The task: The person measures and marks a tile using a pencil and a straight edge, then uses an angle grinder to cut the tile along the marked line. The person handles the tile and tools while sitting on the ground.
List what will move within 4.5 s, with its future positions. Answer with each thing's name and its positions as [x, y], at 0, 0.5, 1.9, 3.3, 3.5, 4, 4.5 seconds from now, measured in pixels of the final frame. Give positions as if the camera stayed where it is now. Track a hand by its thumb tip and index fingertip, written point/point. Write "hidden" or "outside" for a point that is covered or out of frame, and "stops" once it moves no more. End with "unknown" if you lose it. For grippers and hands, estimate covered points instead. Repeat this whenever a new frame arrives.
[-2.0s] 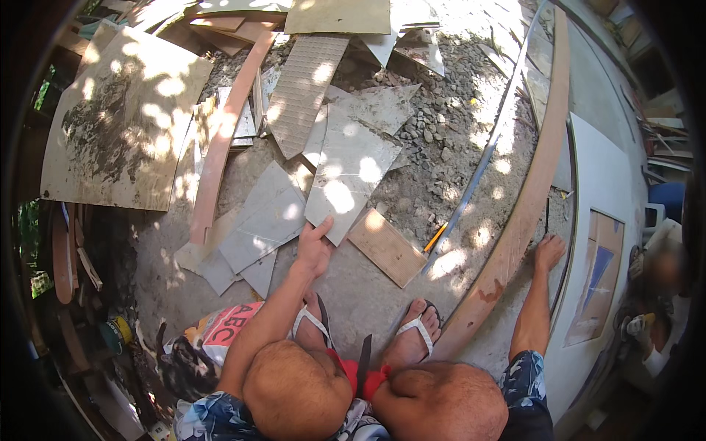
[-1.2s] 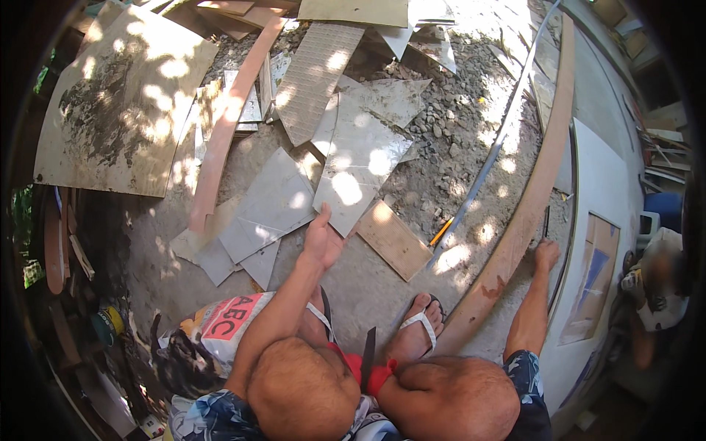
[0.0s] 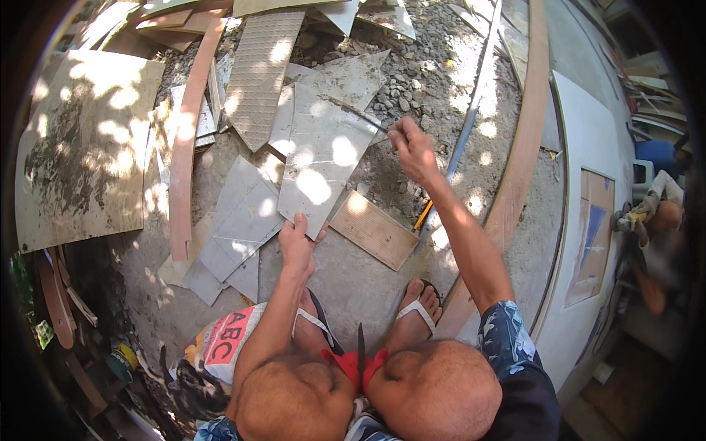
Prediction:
grey tapered tile with white veins: [325, 165] [338, 164] [320, 176] [450, 219] [484, 221] [497, 223] [504, 219]
thin dark metal rod: [359, 114] [336, 196] [345, 110] hidden hidden [424, 114] [424, 114]
small brown rectangular tile: [374, 230] [374, 230] [374, 230] [374, 230] [374, 230] [388, 237] [382, 236]
left hand: [298, 213]/[307, 210] [323, 217]/[313, 200] [268, 198]/[273, 197] [454, 163]/[435, 169] [480, 150]/[449, 120] [343, 237]/[382, 204] [345, 238]/[380, 204]
right hand: [390, 133]/[394, 133] [364, 198]/[370, 191] [374, 114]/[377, 113] [495, 222]/[491, 224] [522, 240]/[512, 246] [521, 249]/[527, 245] [414, 209]/[416, 211]

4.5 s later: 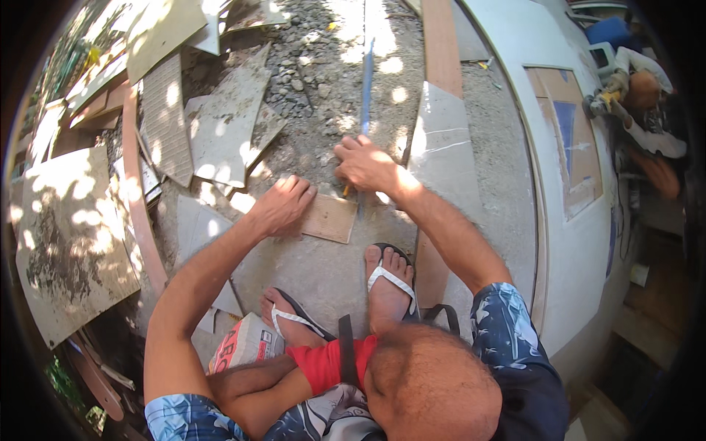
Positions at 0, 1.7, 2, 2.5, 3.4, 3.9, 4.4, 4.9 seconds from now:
small brown rectangular tile: [322, 216] [438, 162] [438, 162] [443, 139] [434, 156] stops
yellow pencil: [347, 187] [448, 213] [462, 227] [515, 231] [480, 228] [463, 208] [449, 209] [447, 209]
left hand: [296, 232]/[312, 187] [413, 220]/[403, 171] [398, 212]/[400, 167] [421, 134]/[411, 152] [425, 180]/[394, 162] [408, 183]/[406, 150] [407, 189]/[410, 152] [405, 194]/[406, 154]
right hand: [345, 178]/[350, 178] [425, 222]/[469, 201] [451, 222]/[482, 200] [489, 221]/[501, 194] [470, 226]/[481, 203] [453, 208]/[467, 184] [437, 214]/[455, 184] [435, 213]/[453, 184]

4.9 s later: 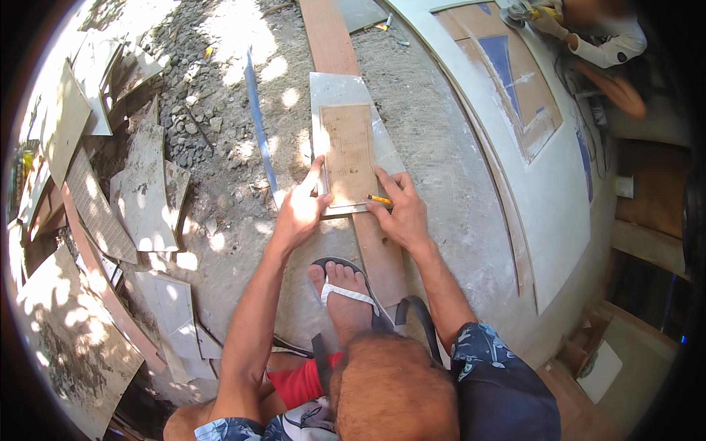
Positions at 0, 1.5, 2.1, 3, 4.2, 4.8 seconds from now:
yellow pencil: [379, 201] [339, 84] [344, 82] [396, 112] [398, 114] [387, 139]
left hand: [329, 200]/[318, 157] [348, 156]/[322, 155] [345, 161]/[321, 158] [334, 157]/[326, 149] stops
right hand: [370, 208]/[380, 170] [328, 96]/[337, 98] [323, 96]/[328, 102] [382, 110]/[381, 111] [382, 106]/[386, 117] [375, 129]/[383, 139]

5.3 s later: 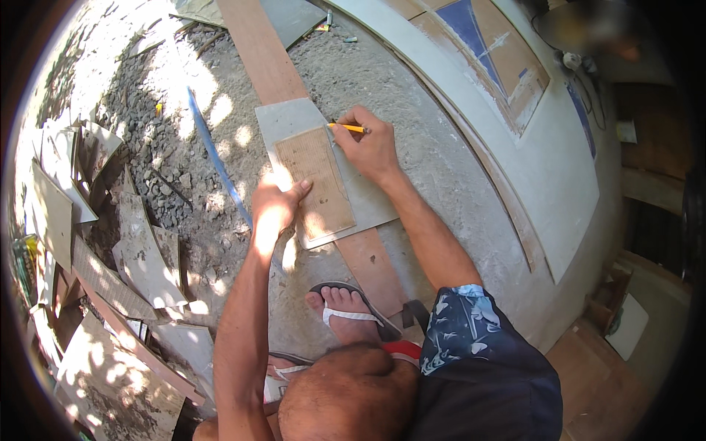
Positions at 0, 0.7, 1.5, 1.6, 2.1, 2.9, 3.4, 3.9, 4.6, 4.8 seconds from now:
yellow pencil: [350, 128] [383, 270] [348, 130] [356, 158] [373, 238] [338, 255] [409, 231] [367, 236] [315, 144] [317, 150]
left hand: [309, 183]/[297, 182] [307, 181]/[293, 182] [312, 181]/[300, 185] [311, 181]/[300, 186] [315, 179]/[299, 183] [318, 177]/[302, 180] [318, 174]/[303, 182] [322, 176]/[304, 182] [322, 174]/[297, 173] [312, 176]/[270, 165]
right hand: [336, 127]/[342, 127] [377, 262]/[383, 257] [337, 131]/[342, 129] [347, 158]/[351, 155] [364, 233]/[368, 233] [329, 249]/[330, 246] [397, 224]/[401, 225] [357, 232]/[361, 232] [304, 145]/[304, 139] [307, 152]/[306, 144]

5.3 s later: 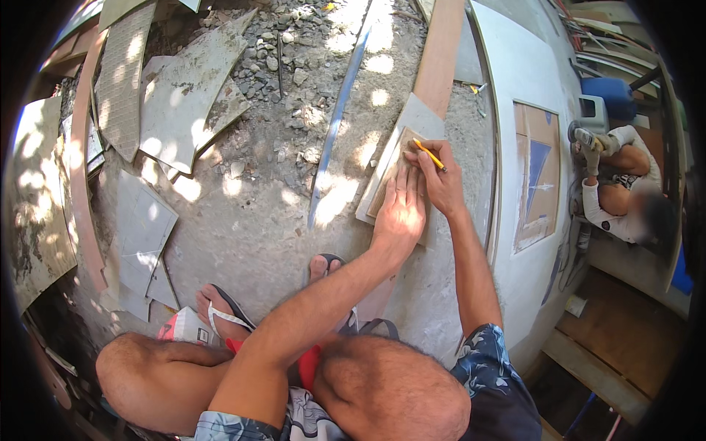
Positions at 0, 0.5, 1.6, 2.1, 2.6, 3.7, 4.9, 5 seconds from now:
small brown rectangular tile: [398, 176] [398, 176] [398, 176] [398, 176] [398, 176] [398, 176] [395, 166] [377, 160]
yellow pencil: [429, 154] [421, 119] [425, 121] [417, 130] [394, 165] [449, 79] [435, 214] [438, 217]
left hand: [410, 211]/[417, 179] [418, 209]/[419, 175] [416, 216]/[422, 178] [417, 218]/[421, 177] [414, 223]/[419, 198] [412, 210]/[416, 177] [375, 203]/[373, 156] [362, 197]/[355, 150]
right hand: [422, 153]/[422, 147] [407, 120]/[413, 119] [411, 122]/[417, 125] [402, 135]/[409, 137] [384, 177]/[388, 169] [434, 82]/[434, 78] [432, 204]/[431, 202] [435, 203]/[432, 203]

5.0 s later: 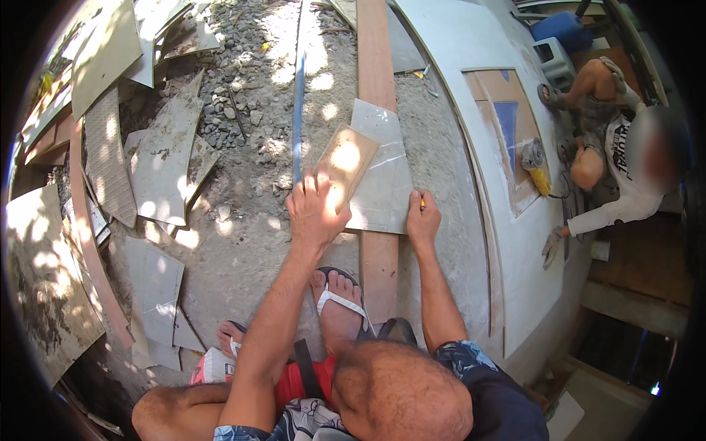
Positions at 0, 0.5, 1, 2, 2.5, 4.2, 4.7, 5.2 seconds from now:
grey tapered tile with white veins: [378, 173] [355, 149] [161, 276] [150, 313] stops
small brown rectangular tile: [342, 168] [274, 170] [241, 209] [296, 174] [310, 161] [203, 215] [208, 78] [312, 99]
yellow pencil: [422, 203] [427, 177] [190, 271] [293, 186] hidden [344, 192] stops
large dirty grey broken tile: [165, 158] [165, 158] [165, 158] [175, 151] [216, 166] [216, 157] [220, 171] [218, 167]
left hand: [341, 206]/[320, 165] [295, 158]/[284, 148] [242, 113]/[233, 105] [209, 176]/[223, 181] [285, 196]/[293, 214] [235, 215]/[222, 203] [231, 212]/[220, 204] [220, 226]/[216, 237]
right hand: [415, 191]/[414, 192] [412, 165]/[411, 162] [193, 272]/[184, 261] [282, 179]/[281, 173] [259, 159]/[266, 159] [232, 214]/[215, 199] [232, 82]/[226, 76] [320, 90]/[317, 97]

